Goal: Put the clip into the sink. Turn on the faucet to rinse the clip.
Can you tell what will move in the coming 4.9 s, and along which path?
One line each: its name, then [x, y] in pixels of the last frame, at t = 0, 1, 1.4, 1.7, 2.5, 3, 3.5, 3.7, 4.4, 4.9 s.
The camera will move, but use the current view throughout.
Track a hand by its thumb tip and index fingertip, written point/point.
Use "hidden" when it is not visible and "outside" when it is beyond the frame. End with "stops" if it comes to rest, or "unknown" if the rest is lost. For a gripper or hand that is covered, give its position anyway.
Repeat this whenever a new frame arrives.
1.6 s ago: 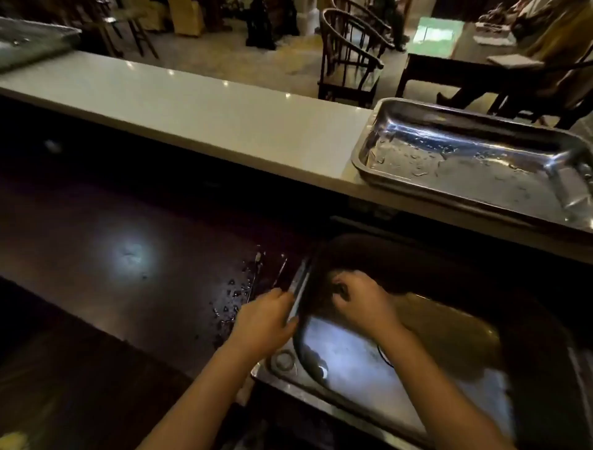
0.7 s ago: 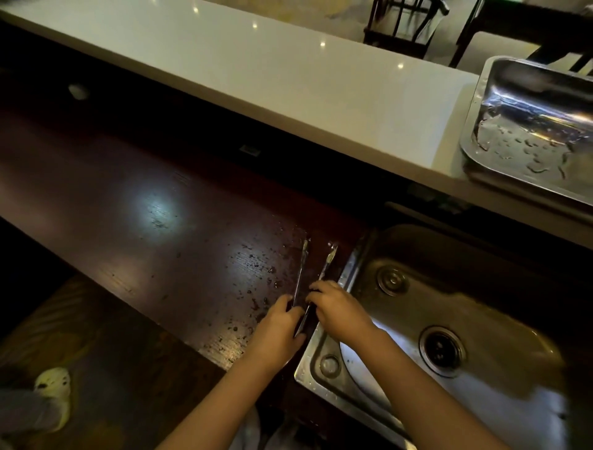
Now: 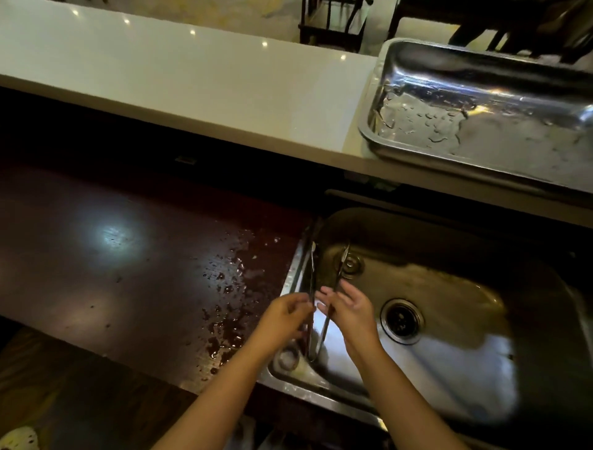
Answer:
metal tongs (clip): [322, 302] [361, 326] [363, 328] [365, 328] [365, 328] [365, 328] [365, 328] [365, 328] [365, 327] [421, 330]
left hand: [310, 305]/[316, 297] [348, 328]/[353, 328] [354, 334]/[353, 326] [374, 331]/[369, 325] [480, 407]/[471, 368] [478, 406]/[469, 367] [455, 388]/[451, 357] [392, 330]/[389, 322] [357, 335]/[362, 321] [425, 341]/[427, 338]
right hand: [327, 293]/[337, 280] [372, 332]/[368, 318] [372, 331]/[374, 315] [385, 334]/[381, 330] [567, 444]/outside [584, 424]/outside [478, 383]/[476, 370] [423, 342]/[422, 345] [375, 327]/[368, 322] [419, 333]/[418, 329]

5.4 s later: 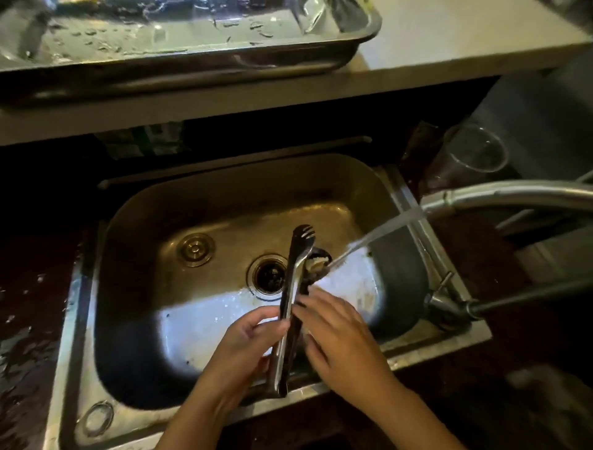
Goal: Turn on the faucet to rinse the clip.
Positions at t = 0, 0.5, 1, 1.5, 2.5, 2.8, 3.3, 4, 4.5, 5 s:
metal tongs (clip): [292, 306] [308, 300] [312, 274] [329, 258] [331, 304] [325, 297] [312, 296] [327, 300] [334, 276] [332, 257]
left hand: [291, 324]/[295, 313] [306, 320]/[302, 320] [303, 291]/[304, 296] [323, 275]/[325, 277] [322, 328]/[325, 326] [311, 322]/[310, 320] [300, 324]/[299, 328] [316, 320]/[321, 324] [325, 296]/[326, 299] [324, 271]/[334, 273]
right hand: [304, 341]/[291, 309] [336, 285]/[324, 250] [329, 326]/[302, 305] [348, 340]/[317, 323] [328, 287]/[324, 290] [348, 312]/[335, 290] [339, 303]/[322, 281] [359, 279]/[349, 254] [362, 276]/[345, 249] [364, 279]/[357, 251]

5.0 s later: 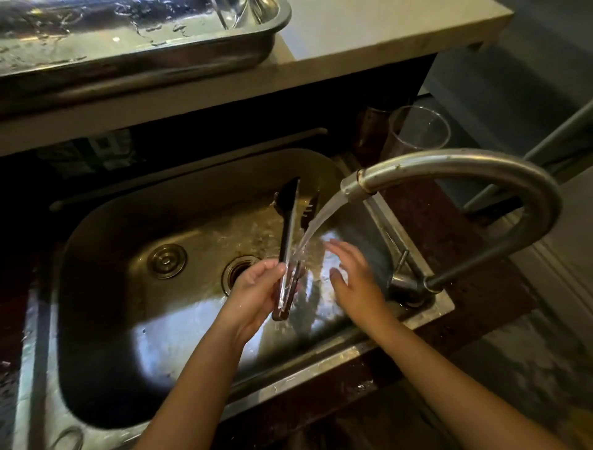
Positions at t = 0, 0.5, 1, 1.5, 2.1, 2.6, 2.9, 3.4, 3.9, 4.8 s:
metal tongs (clip): [291, 251] [290, 276] [289, 305] [282, 299] [288, 289] [286, 304] [292, 307] [292, 304] [288, 260] [287, 264]
left hand: [285, 266]/[294, 266] [281, 293]/[298, 294] [279, 334]/[287, 338] [273, 327]/[282, 327] [267, 341]/[269, 308] [275, 323]/[289, 327] [282, 335]/[294, 334] [281, 326]/[294, 325] [292, 263]/[301, 266] [282, 264]/[309, 276]
right hand: [327, 269]/[318, 242] [289, 265]/[279, 269] [290, 255]/[313, 240] [285, 246]/[311, 236] [300, 240]/[315, 248] [297, 249]/[294, 244] [285, 256]/[300, 241] [296, 245]/[297, 241] [294, 204]/[301, 201] [314, 205]/[295, 200]

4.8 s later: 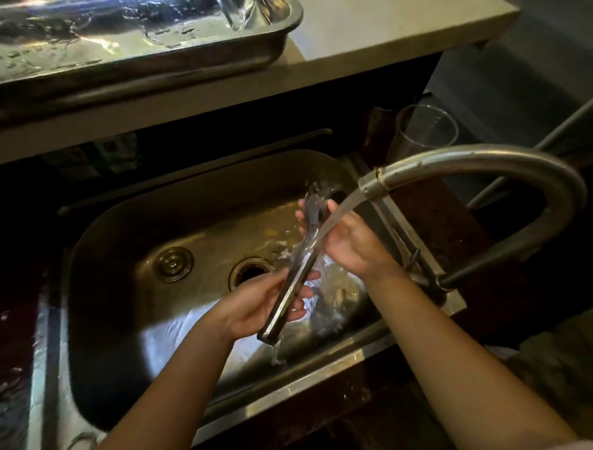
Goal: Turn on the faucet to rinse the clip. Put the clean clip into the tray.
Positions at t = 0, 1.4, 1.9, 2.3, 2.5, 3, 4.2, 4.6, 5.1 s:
metal tongs (clip): [298, 264] [298, 260] [318, 252] [307, 238] [302, 234] [302, 243] [220, 305] [219, 325] [144, 255]
left hand: [293, 265]/[321, 276] [305, 254]/[314, 259] [310, 287]/[320, 285] [305, 269]/[316, 274] [304, 262]/[313, 266] [302, 271]/[315, 274] [210, 298]/[217, 306] [209, 320]/[219, 325] [134, 288]/[120, 239]
right hand: [324, 205]/[306, 201] [319, 212]/[323, 210] [348, 220]/[362, 210] [364, 277]/[382, 240] [366, 275]/[383, 238] [368, 305]/[385, 263] [224, 303]/[221, 313] [220, 317]/[219, 326] [167, 280]/[140, 245]

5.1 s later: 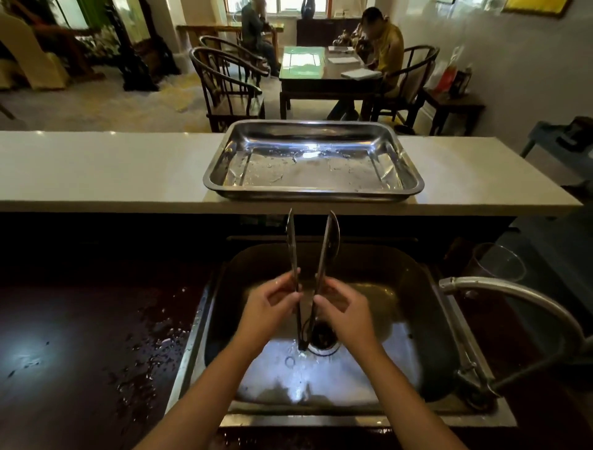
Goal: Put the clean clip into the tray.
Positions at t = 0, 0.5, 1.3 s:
metal tongs (clip): [309, 281] [317, 69] [311, 158]
left hand: [298, 296]/[299, 269] [306, 84]/[301, 67] [305, 159]/[307, 156]
right hand: [313, 299]/[313, 275] [324, 83]/[335, 54] [318, 153]/[317, 151]

